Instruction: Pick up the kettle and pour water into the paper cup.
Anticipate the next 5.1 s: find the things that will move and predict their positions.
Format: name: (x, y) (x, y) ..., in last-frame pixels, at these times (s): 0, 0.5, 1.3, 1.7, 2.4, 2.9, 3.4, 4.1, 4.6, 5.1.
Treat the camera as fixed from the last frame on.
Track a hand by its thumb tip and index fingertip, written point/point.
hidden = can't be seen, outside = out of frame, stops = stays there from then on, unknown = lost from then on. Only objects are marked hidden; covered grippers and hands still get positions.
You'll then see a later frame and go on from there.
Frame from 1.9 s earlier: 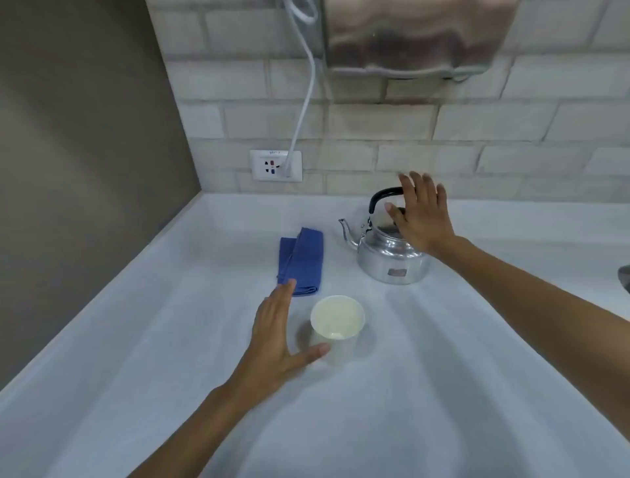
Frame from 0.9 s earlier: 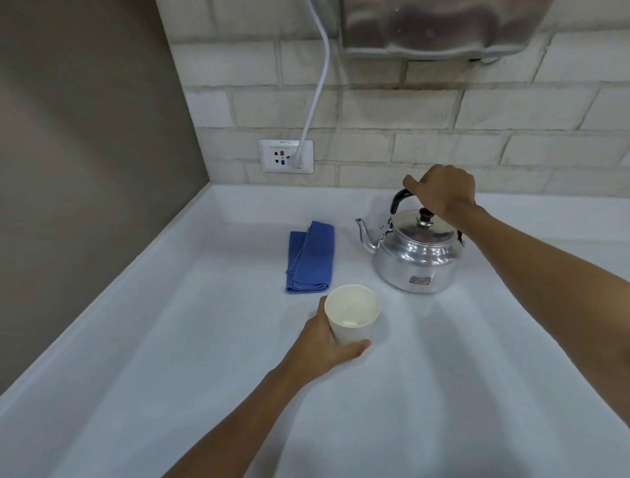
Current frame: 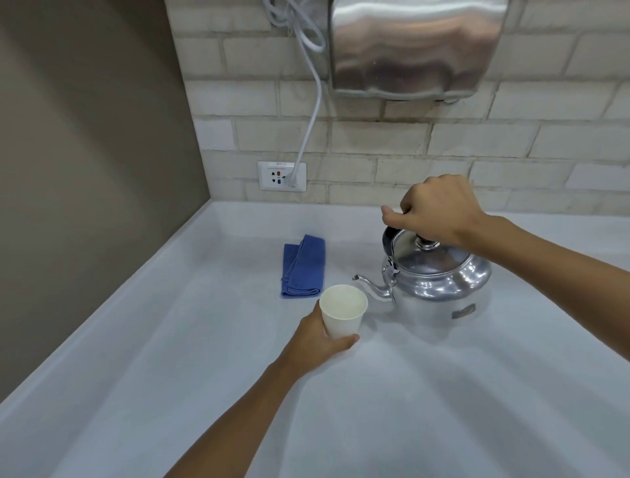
silver kettle with black handle: (437, 274) (442, 270) (443, 267) (442, 268) (446, 269) (447, 270) (450, 272) stops
right hand: (386, 207)/(427, 219) (371, 213)/(417, 213) (365, 209)/(412, 209) (367, 207)/(414, 209) (369, 209)/(415, 209) stops

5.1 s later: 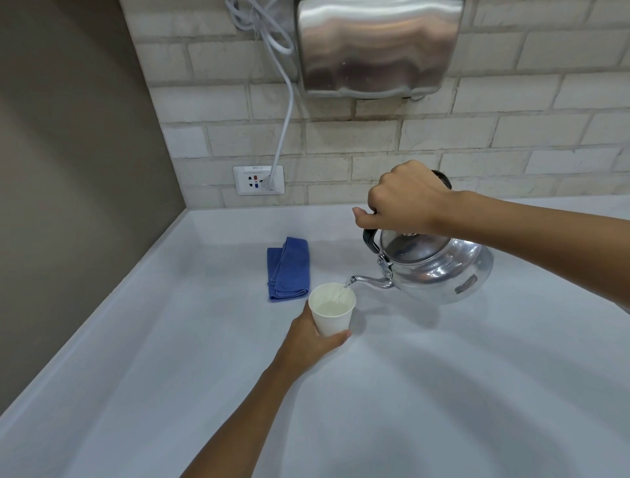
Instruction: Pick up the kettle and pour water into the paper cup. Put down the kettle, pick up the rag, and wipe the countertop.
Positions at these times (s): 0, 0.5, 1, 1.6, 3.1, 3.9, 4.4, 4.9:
silver kettle with black handle: (435, 258) (436, 259) (435, 259) (432, 259) (377, 244) (372, 246) stops
left hand: (351, 333)/(325, 298) (351, 333)/(326, 298) (351, 333)/(326, 299) (352, 333)/(327, 299) (352, 333)/(329, 303) (354, 333)/(328, 299) (280, 279)/(274, 266) (299, 257)/(290, 243)
right hand: (356, 206)/(400, 204) (355, 206)/(400, 204) (353, 206)/(398, 204) (351, 206)/(394, 205) (366, 180)/(385, 192) (361, 184)/(376, 202) (377, 314)/(383, 294) (379, 319)/(382, 297)

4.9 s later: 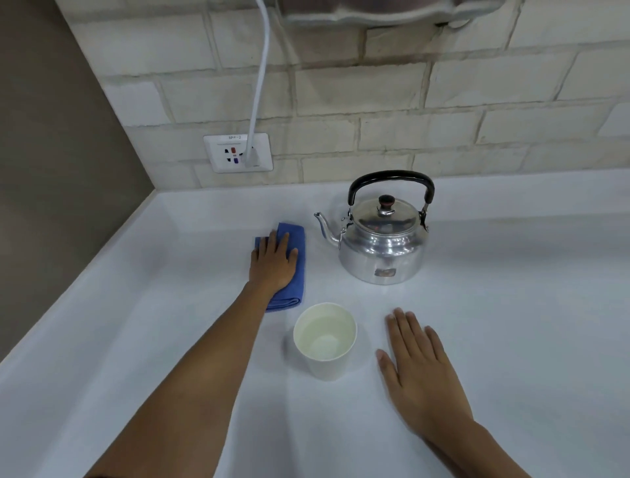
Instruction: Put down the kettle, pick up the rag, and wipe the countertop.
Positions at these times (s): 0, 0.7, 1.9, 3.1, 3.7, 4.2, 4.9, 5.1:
folded blue rag: (282, 267) (255, 355) (254, 422) outside outside (422, 468) (450, 407) (413, 370)
left hand: (292, 249)/(283, 231) (274, 340)/(285, 307) (271, 401)/(259, 357) (361, 469)/(340, 408) (253, 397)/(235, 357) (252, 400)/(234, 358) (255, 410)/(239, 363) (255, 409)/(239, 363)
right hand: (389, 354)/(394, 311) (383, 350)/(391, 311) (382, 350)/(392, 313) (383, 348)/(393, 313) (313, 446)/(339, 388) (403, 431)/(409, 387) (415, 376)/(418, 330) (381, 347)/(369, 311)

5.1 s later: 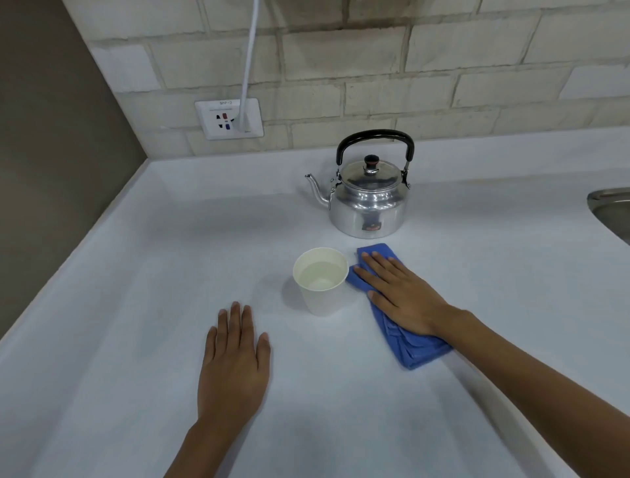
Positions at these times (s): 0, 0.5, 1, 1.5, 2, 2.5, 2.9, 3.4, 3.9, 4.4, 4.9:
folded blue rag: (398, 306) (409, 306) (409, 319) (443, 316) (371, 388) (376, 385) (318, 419) (257, 307) (271, 273) (272, 284) (272, 266)
left hand: (263, 338)/(244, 307) (260, 341)/(241, 302) (259, 334)/(241, 303) (259, 334)/(240, 302) (258, 336)/(242, 305) (401, 361)/(379, 316) (336, 403)/(322, 364) (271, 286)/(261, 262) (286, 257)/(289, 235) (291, 274)/(303, 251) (283, 251)/(279, 229)
right hand: (369, 288)/(358, 259) (385, 289)/(370, 262) (385, 300)/(382, 268) (422, 294)/(426, 265) (354, 334)/(360, 296) (399, 280)/(401, 257) stops

